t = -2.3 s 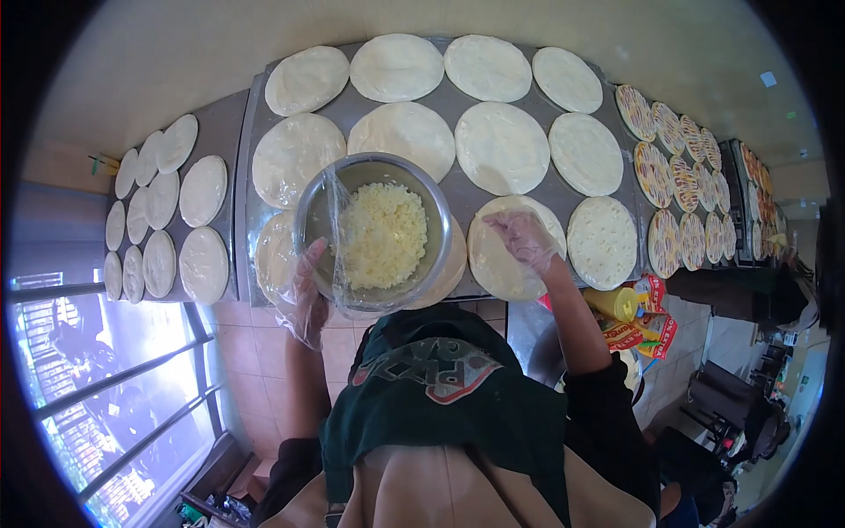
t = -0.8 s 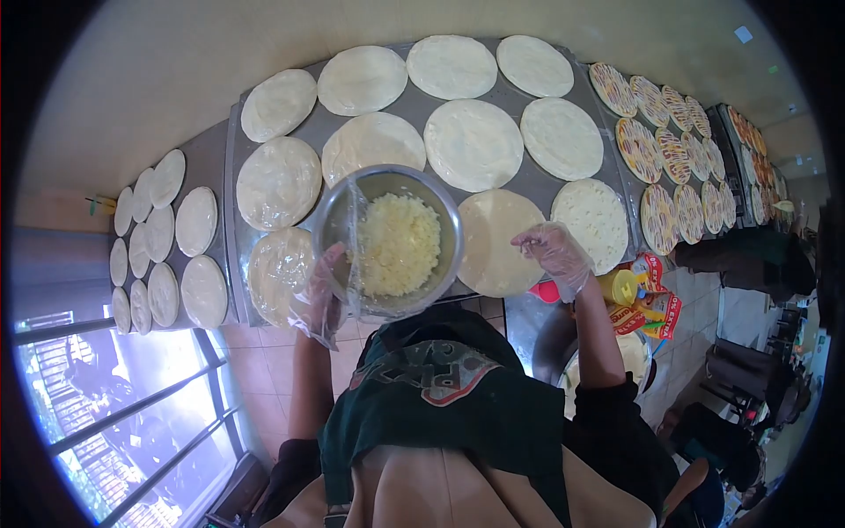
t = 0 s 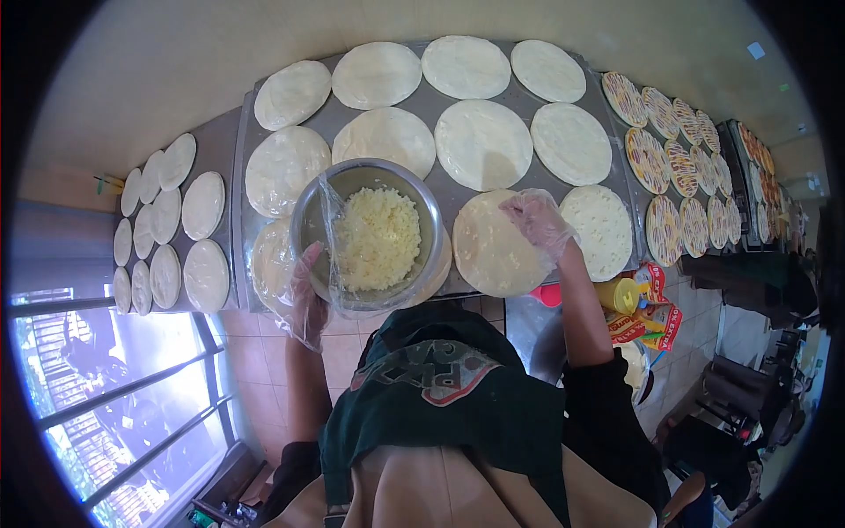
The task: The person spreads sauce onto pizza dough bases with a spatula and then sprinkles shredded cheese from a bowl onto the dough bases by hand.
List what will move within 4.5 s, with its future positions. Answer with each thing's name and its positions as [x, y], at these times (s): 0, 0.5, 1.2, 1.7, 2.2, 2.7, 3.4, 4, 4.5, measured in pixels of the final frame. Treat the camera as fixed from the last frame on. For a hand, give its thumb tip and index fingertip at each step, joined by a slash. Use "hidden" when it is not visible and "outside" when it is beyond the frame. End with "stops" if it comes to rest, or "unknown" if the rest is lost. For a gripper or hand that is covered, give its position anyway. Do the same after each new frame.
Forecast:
steel bowl of shredded cheese: [367, 235] [372, 233] [370, 229] [366, 226] [362, 228] [349, 229] [347, 226] [360, 234] [378, 242]
left hand: [310, 249]/[319, 236] [314, 249]/[322, 238] [311, 245]/[318, 234] [310, 242]/[317, 232] [306, 245]/[314, 233] [295, 248]/[301, 234] [295, 244]/[300, 230] [305, 250]/[310, 239] [325, 239]/[338, 239]
right hand: [512, 213]/[506, 208] [542, 226]/[536, 219] [508, 258]/[501, 254] [504, 239]/[497, 236] [505, 197]/[494, 191] [531, 202]/[528, 197] [498, 253]/[492, 247] [439, 224]/[432, 214] [383, 251]/[384, 242]

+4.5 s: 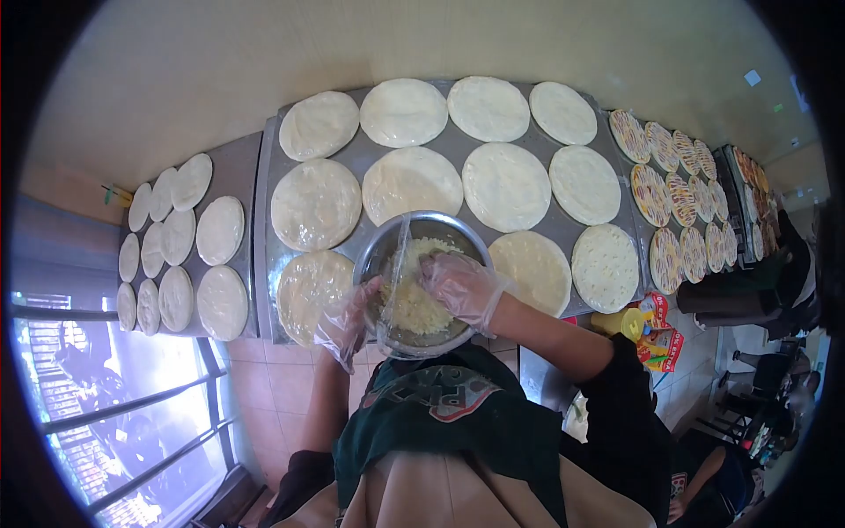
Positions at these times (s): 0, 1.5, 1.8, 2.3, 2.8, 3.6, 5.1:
steel bowl of shredded cheese: [422, 282] [395, 255] [381, 254] [382, 245] [388, 244] [388, 248] [381, 257]
left hand: [374, 279]/[380, 278] [351, 275]/[349, 264] [336, 275]/[338, 264] [335, 263]/[342, 256] [339, 263]/[346, 254] [342, 267]/[345, 258] [334, 281]/[332, 269]
right hand: [425, 291]/[425, 282] [484, 151]/[483, 155] [478, 177]/[478, 177] [498, 201]/[491, 200] [520, 211]/[517, 212] [547, 188]/[545, 189] [494, 145]/[495, 143]

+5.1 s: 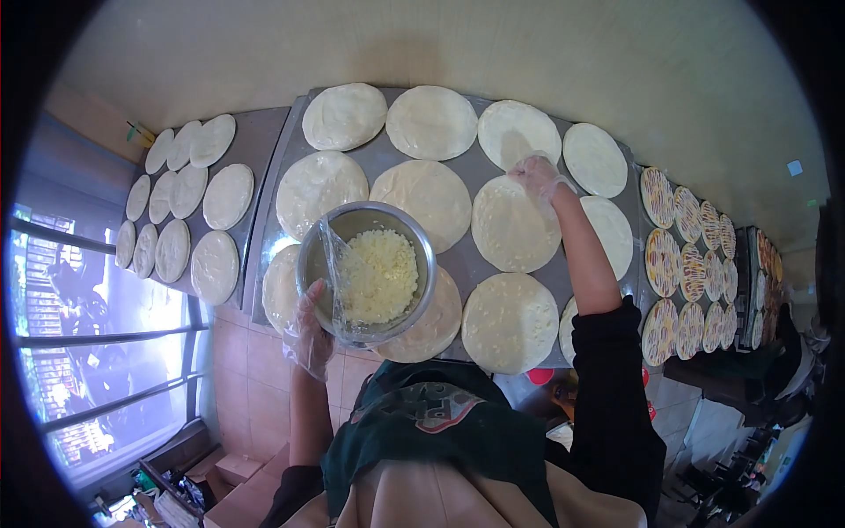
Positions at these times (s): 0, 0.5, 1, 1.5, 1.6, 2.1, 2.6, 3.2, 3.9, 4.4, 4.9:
steel bowl of shredded cheese: [367, 272] [363, 277] [364, 275] [368, 269] [368, 269] [376, 266] [386, 273] [417, 290] [413, 283] [401, 275] [401, 274]
left hand: [315, 286]/[318, 271] [314, 289]/[319, 275] [315, 291]/[314, 275] [317, 282]/[321, 268] [319, 281]/[322, 267] [325, 278]/[330, 266] [336, 283]/[337, 269] [373, 292]/[375, 281] [366, 285]/[373, 276] [350, 281]/[356, 270] [348, 282]/[353, 271]
right hand: [515, 179]/[517, 176] [521, 182]/[520, 181] [521, 183]/[519, 181] [516, 206]/[504, 202] [515, 206]/[503, 204] [510, 228]/[508, 223] [516, 238]/[520, 227] [436, 271]/[428, 263] [539, 225]/[533, 217] [532, 234]/[530, 231] [542, 213]/[538, 212]

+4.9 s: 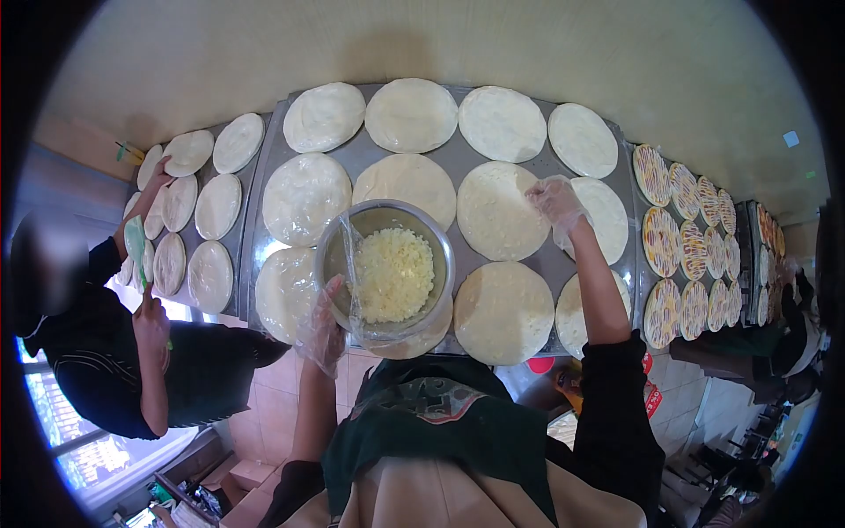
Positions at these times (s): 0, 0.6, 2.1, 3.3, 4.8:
steel bowl of shredded cheese: [385, 271] [380, 274] [385, 268] [478, 265] [445, 257]
left hand: [332, 282]/[338, 271] [327, 287]/[333, 273] [330, 281]/[334, 271] [434, 263]/[432, 258] [399, 261]/[400, 251]
right hand: [530, 197]/[526, 197] [505, 184]/[502, 182] [469, 228]/[462, 221] [574, 214]/[556, 203] [577, 215]/[575, 213]

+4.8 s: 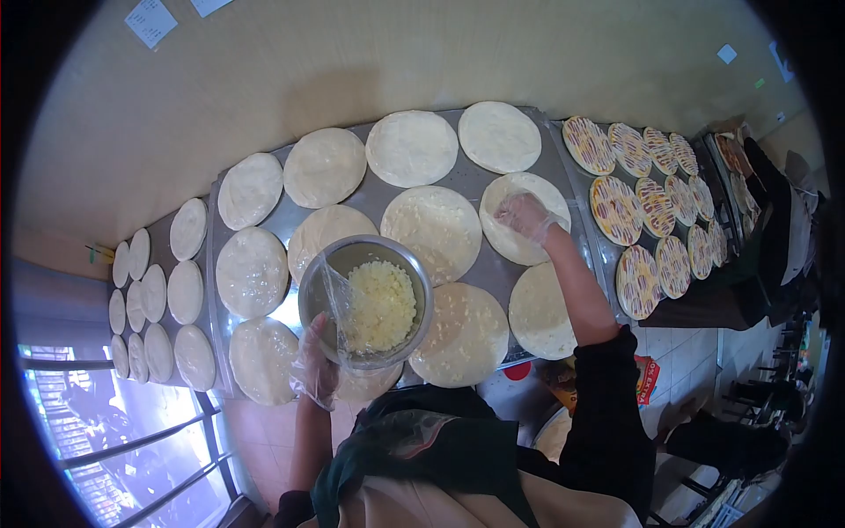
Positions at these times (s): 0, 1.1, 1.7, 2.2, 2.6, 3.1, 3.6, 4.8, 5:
right hand: [501, 218]/[500, 216] [558, 216]/[556, 214] [516, 199]/[515, 199] [545, 189]/[541, 190] [550, 188]/[547, 186] [546, 179]/[540, 178] [555, 185]/[553, 184] [565, 239]/[563, 237] [567, 237]/[563, 233]

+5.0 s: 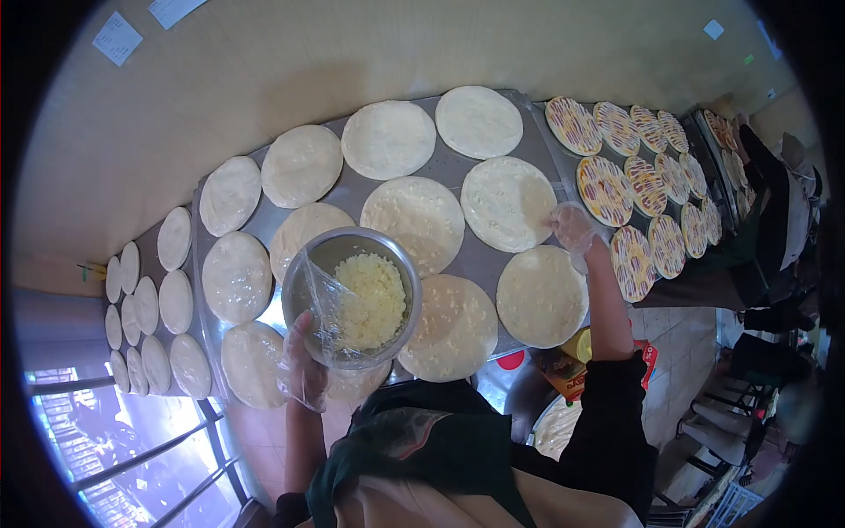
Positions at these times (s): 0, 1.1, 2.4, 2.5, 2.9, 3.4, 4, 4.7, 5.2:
steel bowl of shredded cheese: [351, 298] [341, 304] [340, 329] [339, 329] [309, 321] [319, 286] [306, 264] [300, 282] [294, 288]
left hand: [302, 317]/[315, 304] [292, 326]/[305, 311] [291, 341]/[306, 327] [288, 342]/[301, 330] [267, 335]/[280, 320] [270, 310]/[287, 294] [261, 289]/[276, 282] [255, 307]/[269, 298] [249, 314]/[266, 303]
right hand: [553, 221]/[548, 218] [495, 201]/[490, 199] [345, 347]/[341, 338] [338, 341]/[340, 337] [293, 310]/[292, 303] [459, 137]/[455, 126] [476, 87]/[475, 87] [441, 98]/[441, 103] [454, 117]/[451, 119]

